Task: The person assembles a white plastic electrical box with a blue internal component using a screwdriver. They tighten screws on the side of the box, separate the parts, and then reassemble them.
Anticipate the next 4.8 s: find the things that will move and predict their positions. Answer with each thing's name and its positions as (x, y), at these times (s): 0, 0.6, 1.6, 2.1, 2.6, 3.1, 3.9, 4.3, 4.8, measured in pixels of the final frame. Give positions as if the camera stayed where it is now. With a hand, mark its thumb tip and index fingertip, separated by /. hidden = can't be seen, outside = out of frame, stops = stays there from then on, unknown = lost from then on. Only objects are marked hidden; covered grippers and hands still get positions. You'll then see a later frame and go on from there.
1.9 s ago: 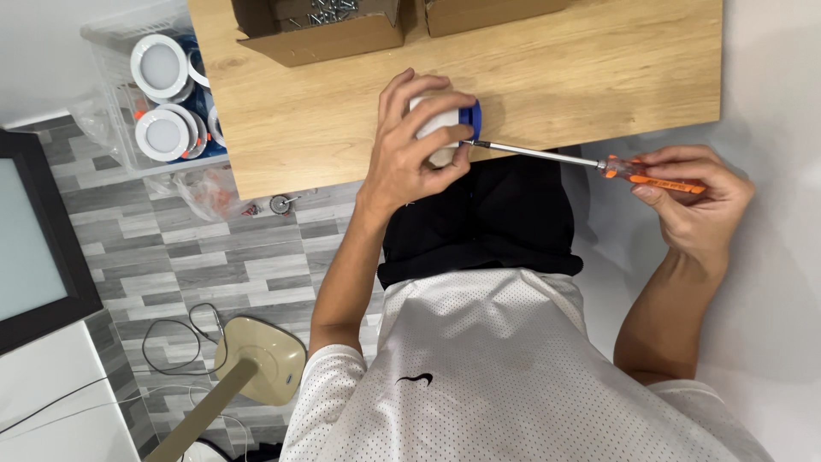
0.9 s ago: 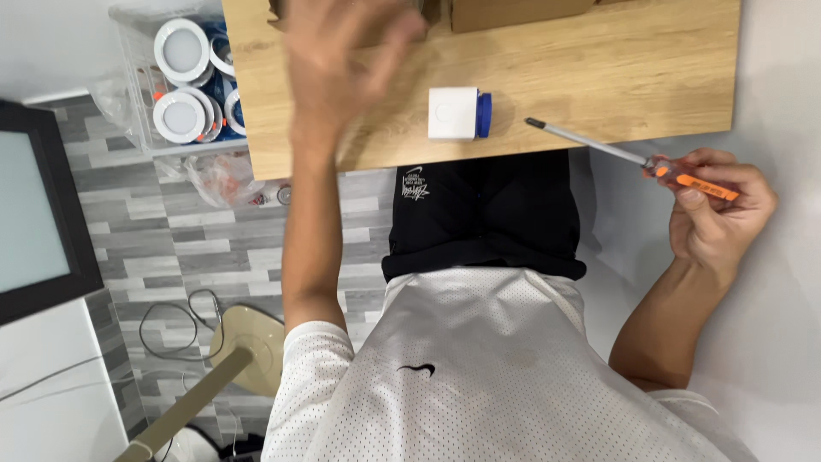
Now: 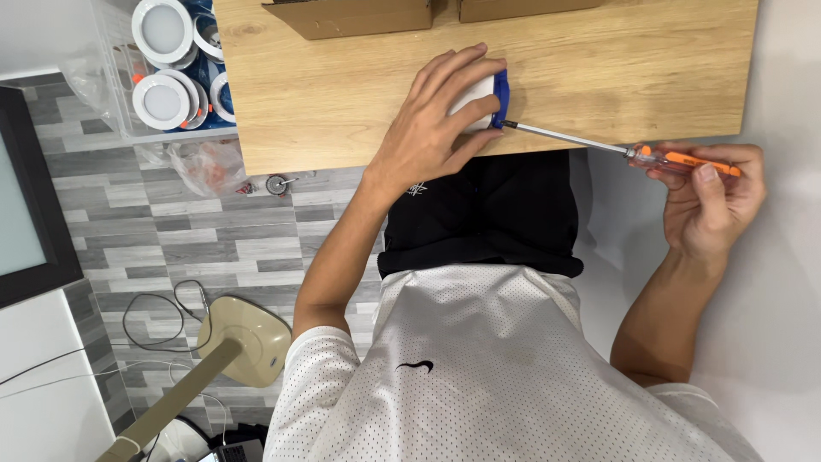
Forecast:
orange-handled screwdriver: (629, 151) (623, 149) (613, 147) stops
left hand: (505, 129)/(496, 109) (503, 129)/(504, 102) (491, 122)/(509, 101) stops
right hand: (703, 162)/(703, 157) (697, 156)/(693, 153) (680, 143)/(661, 140) (679, 152)/(667, 132) (655, 164)/(685, 145) (656, 161)/(679, 150) (655, 155)/(656, 144) (641, 170)/(668, 159) (657, 161)/(670, 154)

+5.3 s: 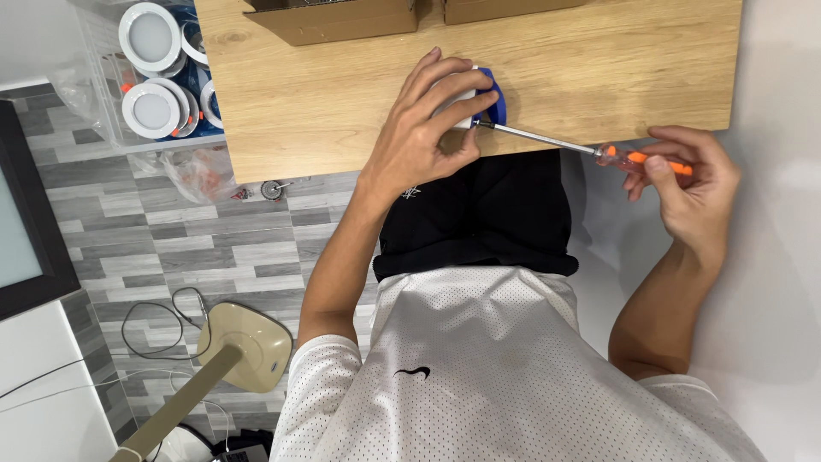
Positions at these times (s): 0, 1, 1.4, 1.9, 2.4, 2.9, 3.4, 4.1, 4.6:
orange-handled screwdriver: (597, 153) (630, 141) (619, 108) (582, 52) (533, 47) stops
white plastic electrical box: (457, 100) (450, 84) (442, 95) (441, 69) (446, 28) (401, 43) (425, 133) stops
blue socket with flip lid: (491, 98) (478, 87) (473, 98) (473, 72) (467, 33) (475, 80) (451, 178) (479, 209) (496, 221)
small silver screw: (477, 122) (482, 122) outside hidden hidden hidden hidden hidden hidden
black rubber gasket: hidden hidden hidden hidden hidden (485, 78) (468, 179) (491, 211) (508, 230)
left hand: (477, 123)/(495, 98) (481, 126)/(481, 119) outside (460, 74)/(442, 37) (454, 40)/outside (409, 53)/outside (413, 169)/(452, 143) (458, 187)/(493, 194) (469, 195)/(514, 200)
right hand: (649, 152)/(654, 134) (660, 161)/(691, 155) (643, 122)/(669, 115) (606, 66)/(621, 58) (455, 73)/outside (452, 103)/(470, 41) (435, 217)/(456, 152) (495, 206)/(490, 200) (519, 239)/(514, 230)

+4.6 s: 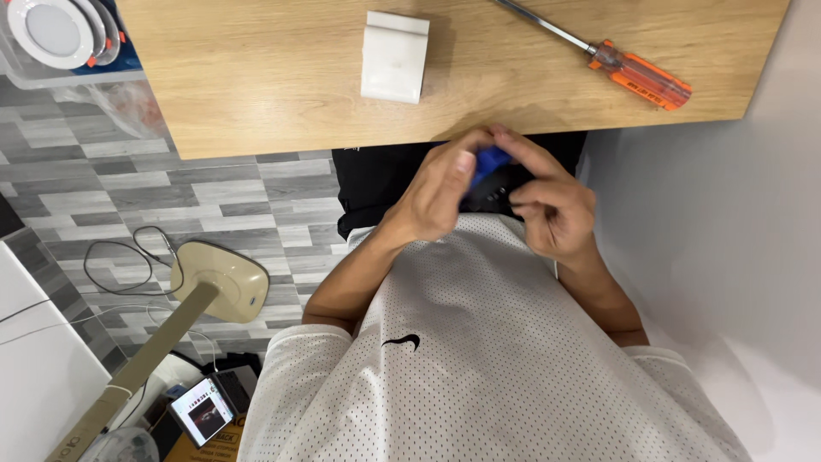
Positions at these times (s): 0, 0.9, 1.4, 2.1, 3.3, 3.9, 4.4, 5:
orange-handled screwdriver: (593, 50) (593, 50) (594, 29) (543, 201) (527, 201) (529, 179) stops
blue socket with flip lid: (489, 177) (455, 148) (502, 153) (482, 138) (487, 132) (502, 128) (501, 132) (501, 123)
left hand: (459, 147)/(513, 153) (423, 137)/(480, 120) (489, 190)/(502, 119) (526, 171)/(520, 92) (499, 134)/(525, 92) (519, 130)/(540, 79) (522, 134)/(540, 88) (528, 129)/(535, 73)
right hand: (518, 209)/(512, 194) outside (606, 32)/(612, 11) (549, 207)/(544, 169) (538, 207)/(520, 169) (546, 199)/(531, 167) stops

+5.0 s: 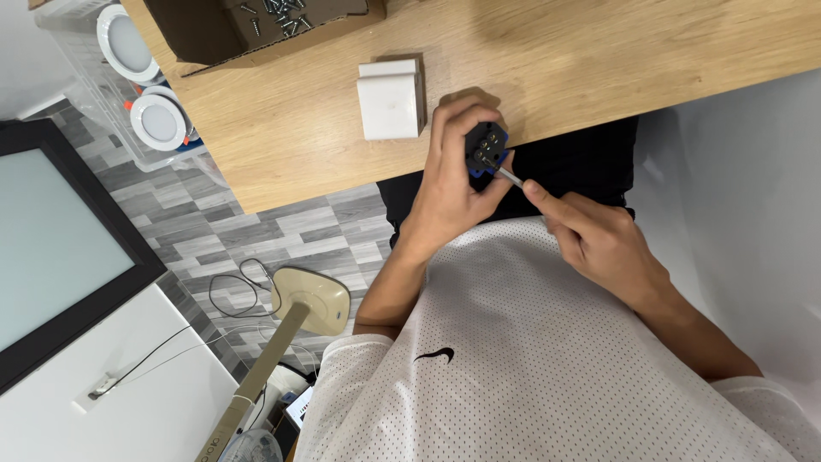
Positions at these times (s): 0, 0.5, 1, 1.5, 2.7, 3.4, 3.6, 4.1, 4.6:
orange-handled screwdriver: (532, 193) (541, 238) (534, 236) (587, 116) (567, 74) stops
blue socket with flip lid: (486, 149) (495, 161) (468, 169) (441, 195) (475, 177) (479, 193) (489, 194) (474, 194) (473, 188)
left hand: (511, 152)/(496, 106) (525, 163)/(512, 124) (503, 173)/(476, 136) (458, 228)/(441, 149) (442, 155)/(486, 131) (449, 168)/(495, 144) (463, 166)/(502, 160) (454, 161)/(488, 153) (447, 159)/(488, 152)
right hand: (553, 207)/(526, 185) (550, 244)/(516, 209) (545, 238)/(509, 213) (584, 117)/(584, 104) (467, 197)/(471, 168) (528, 159)/(513, 148) (561, 124)/(550, 125) (523, 142)/(522, 135) (460, 221)/(477, 169)

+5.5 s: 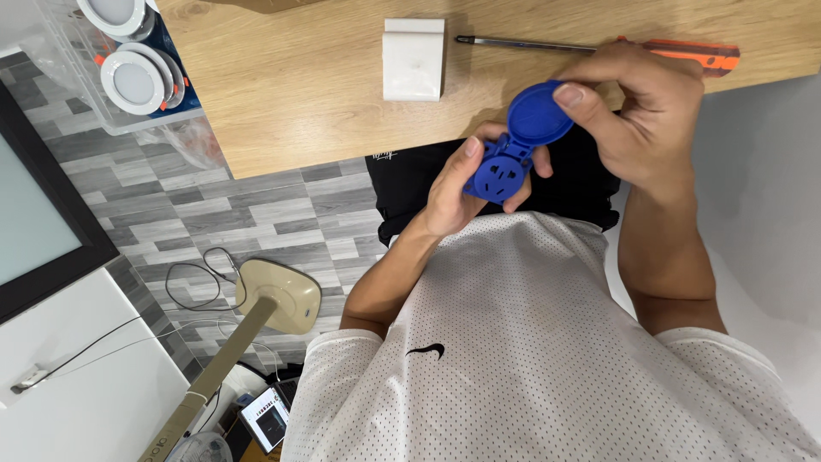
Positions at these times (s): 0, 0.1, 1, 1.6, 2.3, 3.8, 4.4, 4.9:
white plastic electrical box: (413, 60) (413, 60) (413, 60) (413, 60) (413, 60) (413, 60) (413, 60) (468, 107)
left hand: (475, 143)/(523, 138) (477, 143)/(523, 145) (486, 172)/(516, 116) (511, 193)/(516, 153) (502, 195)/(491, 151) outside (423, 132)/(373, 28) (477, 169)/(436, 79)
right hand: (563, 81)/(563, 83) (564, 87)/(563, 85) (488, 194)/(513, 141) (542, 160)/(527, 124) (549, 182)/(533, 108) (485, 137)/(486, 133) (479, 121)/(482, 119) (470, 163)/(489, 48)

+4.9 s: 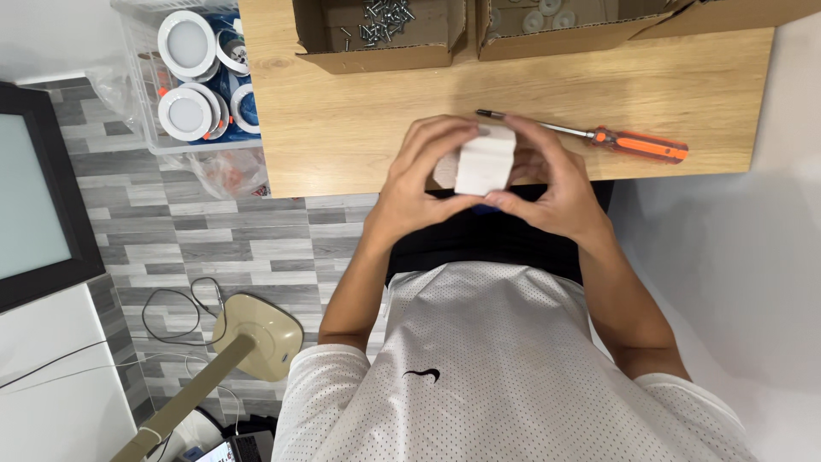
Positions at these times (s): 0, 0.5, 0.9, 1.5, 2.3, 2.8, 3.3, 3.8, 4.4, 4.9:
white plastic electrical box: (485, 160) (498, 163) (496, 165) (497, 164) (497, 168) (487, 176) (493, 172) (486, 177) (494, 145) hidden
left hand: (495, 200)/(475, 129) (477, 189)/(479, 120) (480, 178)/(485, 125) (491, 195)/(483, 127) (487, 201)/(485, 128) (488, 207)/(480, 138) (483, 199)/(475, 136) (488, 214)/(477, 132) (474, 178)/(452, 129) (472, 170)/(469, 145)
right hand: (488, 198)/(511, 117) (510, 181)/(521, 128) (504, 198)/(522, 130) (501, 200)/(530, 126) (483, 211)/(523, 130) (521, 201)/(517, 130) (504, 210)/(527, 133) (491, 204)/(506, 154) (495, 178)/(518, 116) unknown

